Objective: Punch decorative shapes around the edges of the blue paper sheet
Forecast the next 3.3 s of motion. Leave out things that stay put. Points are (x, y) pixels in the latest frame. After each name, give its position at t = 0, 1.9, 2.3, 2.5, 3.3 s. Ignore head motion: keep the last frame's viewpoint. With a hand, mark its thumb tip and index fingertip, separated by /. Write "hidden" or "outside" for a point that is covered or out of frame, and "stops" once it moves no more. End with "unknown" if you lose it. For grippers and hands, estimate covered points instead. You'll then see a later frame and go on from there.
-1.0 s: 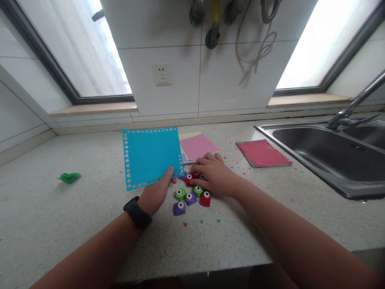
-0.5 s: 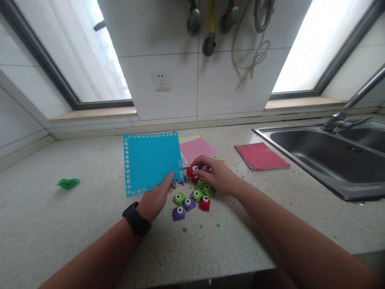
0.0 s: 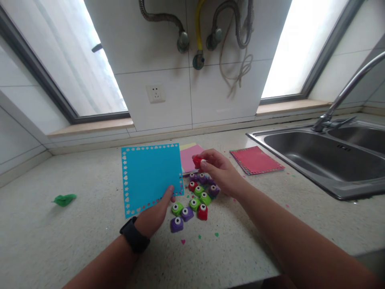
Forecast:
blue paper sheet: (152, 177) (161, 187) (160, 184) (160, 183) (160, 179)
red craft punch: (197, 161) (195, 177) (193, 177) (191, 179) (191, 180)
left hand: (170, 195)/(173, 196) (182, 203)/(176, 188) (183, 200)/(176, 186) unknown
right hand: (200, 163)/(200, 157) (193, 174)/(193, 181) (191, 175)/(193, 182) (189, 175)/(194, 185) (188, 176)/(192, 185)

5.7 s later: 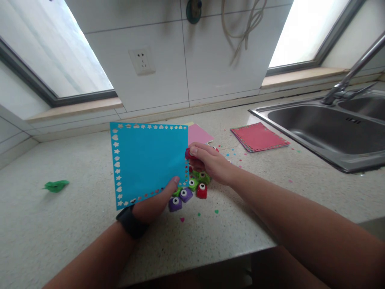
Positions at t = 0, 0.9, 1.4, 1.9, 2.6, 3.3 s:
blue paper sheet: (151, 161) (143, 157) (143, 157) (144, 156) (139, 156) (138, 155)
red craft punch: (189, 153) (188, 164) (187, 176) (187, 178) (187, 178) hidden
left hand: (181, 177)/(177, 167) (169, 170)/(174, 178) (171, 181)/(174, 169) (170, 177)/(172, 171) (165, 178)/(168, 168) (167, 177)/(170, 167)
right hand: (188, 148)/(191, 159) (184, 170)/(184, 163) (183, 181)/(182, 177) (191, 158)/(186, 157) (198, 166)/(199, 165) (181, 188)/(172, 183)

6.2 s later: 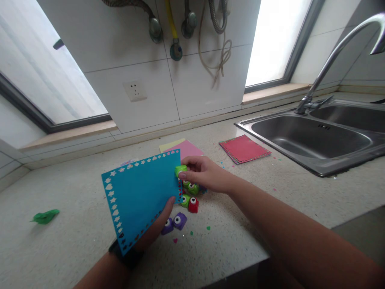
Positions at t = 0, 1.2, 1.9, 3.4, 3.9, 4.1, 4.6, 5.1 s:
blue paper sheet: (144, 194) (148, 183) (149, 180) (149, 179) (147, 179) (146, 179) (140, 177) (133, 177)
green craft punch: (181, 171) (180, 175) (180, 174) (181, 174) (180, 175) (180, 169) (184, 168) (178, 196)
left hand: (172, 204)/(165, 188) (173, 198)/(166, 178) (172, 198)/(167, 180) (174, 200)/(169, 181) (173, 200)/(170, 186) (171, 198)/(170, 187) (166, 191)/(162, 186) (159, 189)/(160, 182)
right hand: (177, 176)/(177, 174) (174, 177)/(185, 183) (175, 175)/(182, 182) (173, 177)/(185, 180) (171, 178)/(184, 179) (174, 169)/(184, 175) (179, 166)/(184, 174) (171, 209)/(168, 198)

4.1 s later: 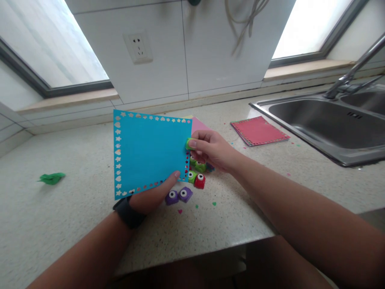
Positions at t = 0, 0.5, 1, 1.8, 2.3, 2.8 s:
blue paper sheet: (152, 152) (146, 149) (138, 148) (130, 148) (126, 148) (126, 149)
green craft punch: (191, 144) (193, 144) (185, 171) (181, 183) stops
left hand: (178, 172)/(177, 162) (173, 165)/(168, 160) (166, 163)/(167, 156) unknown
right hand: (186, 141)/(196, 149) (190, 139)/(194, 149) (179, 183)/(175, 172) (198, 142)/(194, 144) (222, 159)/(220, 154) (216, 166)/(208, 158)

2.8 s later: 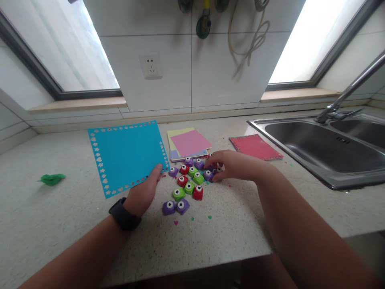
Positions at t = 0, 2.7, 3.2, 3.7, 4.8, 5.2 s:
blue paper sheet: (129, 156) (151, 179) hidden hidden (160, 170) (159, 167)
purple craft punch: (209, 174) (235, 137) (232, 137) (223, 146) (201, 159) (199, 160)
left hand: (159, 177)/(161, 168) (180, 186)/(177, 172) unknown
right hand: (213, 179)/(206, 171) (215, 154)/(209, 139) (212, 154)/(207, 139) (207, 158)/(203, 150) (194, 156)/(199, 165) (192, 157)/(196, 166)

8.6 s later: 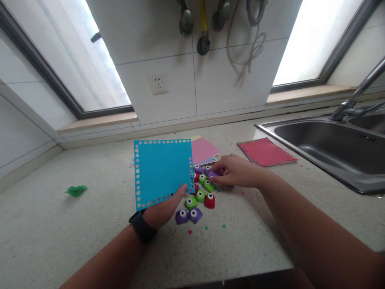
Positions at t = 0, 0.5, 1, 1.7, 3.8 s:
purple craft punch: (195, 214) (195, 214) (195, 214) (195, 214) (194, 202)
right hand: (211, 180)/(215, 179) (213, 184)/(217, 185) (214, 180)/(216, 183) (211, 170)/(208, 172) (188, 213)/(180, 200)

